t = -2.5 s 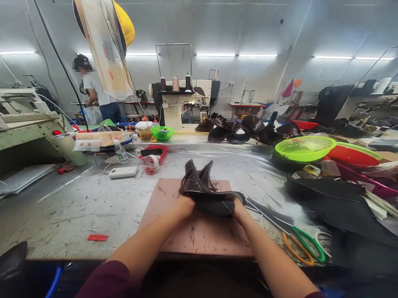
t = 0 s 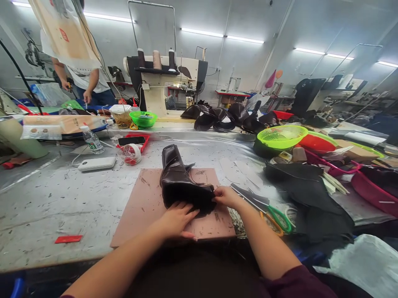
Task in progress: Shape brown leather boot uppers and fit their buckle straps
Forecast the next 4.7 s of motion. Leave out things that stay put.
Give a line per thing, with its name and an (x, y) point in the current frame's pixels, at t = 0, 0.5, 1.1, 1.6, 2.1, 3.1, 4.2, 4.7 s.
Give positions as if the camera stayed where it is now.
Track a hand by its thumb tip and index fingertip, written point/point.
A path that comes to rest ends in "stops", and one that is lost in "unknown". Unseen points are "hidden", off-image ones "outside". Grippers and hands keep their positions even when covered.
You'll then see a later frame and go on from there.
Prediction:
brown leather boot upper with buckle straps: (182, 185) (183, 182) (198, 179) (190, 177) (174, 180) (174, 177) (172, 171) (191, 191)
left hand: (195, 238)/(198, 211) (201, 204)/(205, 199) (197, 223)/(203, 211) (186, 208)/(188, 199) (193, 232)/(191, 203) (199, 231)/(194, 202) (195, 208)/(199, 205) (179, 242)/(182, 244)
right hand: (213, 199)/(220, 200) (217, 195)/(218, 194) (200, 172)/(189, 172) (202, 200)/(205, 195) (203, 198)/(200, 198) (196, 199)/(194, 199) (180, 189)/(172, 190) (198, 192)/(197, 179)

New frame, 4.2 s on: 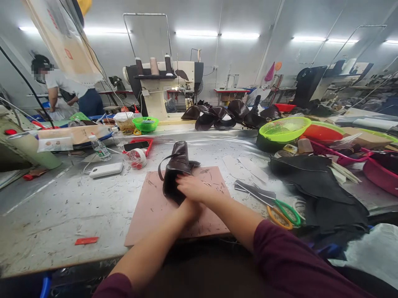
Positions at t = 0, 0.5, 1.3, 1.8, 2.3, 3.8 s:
brown leather boot upper with buckle straps: (177, 172) (197, 190) (200, 189) (201, 188) (201, 185) (196, 191)
left hand: (202, 206)/(206, 203) (189, 239)/(191, 241) (191, 236)/(195, 237) (199, 234)/(209, 222) (209, 221)/(212, 215) (193, 221)/(197, 205)
right hand: (185, 189)/(178, 190) (203, 190)/(202, 178) (205, 216)/(202, 200) (215, 197)/(209, 186) (211, 200)/(208, 191) (205, 232)/(199, 214)

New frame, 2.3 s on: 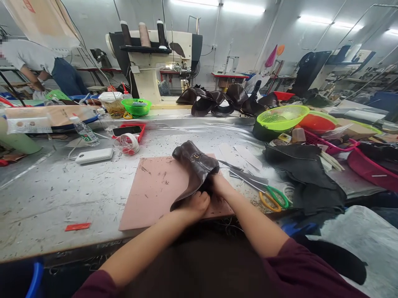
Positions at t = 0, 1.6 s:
left hand: (203, 206)/(206, 200) (187, 206)/(191, 192)
right hand: (205, 186)/(203, 178) (199, 216)/(193, 200)

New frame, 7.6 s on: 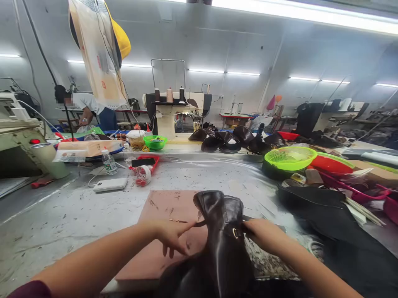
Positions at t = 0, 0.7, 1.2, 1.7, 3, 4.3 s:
brown leather boot upper with buckle straps: (219, 247) (195, 242) (195, 257) (194, 257) (197, 247) (199, 251)
left hand: (183, 249)/(196, 220) (163, 242)/(169, 233) (187, 242)/(185, 239) (184, 229)/(183, 231) (198, 216)/(195, 209) (197, 217)/(193, 214)
right hand: (252, 234)/(242, 234) (266, 219)/(257, 217) (204, 216)/(195, 208) (200, 221)/(198, 224) (212, 201)/(209, 197) (202, 230)/(199, 213)

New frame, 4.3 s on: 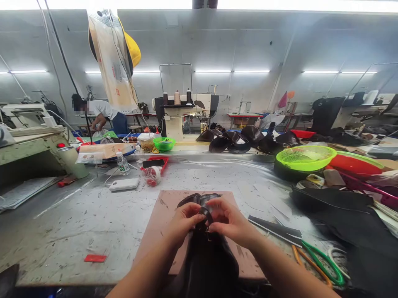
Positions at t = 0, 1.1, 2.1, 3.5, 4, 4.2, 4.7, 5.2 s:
brown leather boot upper with buckle straps: (208, 248) (212, 256) (210, 254) (207, 256) (206, 254) (206, 254) (211, 252) (210, 255)
left hand: (206, 215)/(203, 212) (214, 234)/(211, 228) (210, 235)/(209, 232) (210, 233)/(205, 227) (210, 233)/(206, 224) (211, 230)/(205, 222) (210, 240)/(214, 246) (206, 247)/(210, 249)
right hand: (211, 228)/(208, 211) (219, 234)/(218, 225) (223, 220)/(224, 217) (214, 226)/(212, 226) (215, 227)/(214, 224) (215, 228)/(216, 228) (213, 229)/(216, 222) (210, 230)/(213, 222)

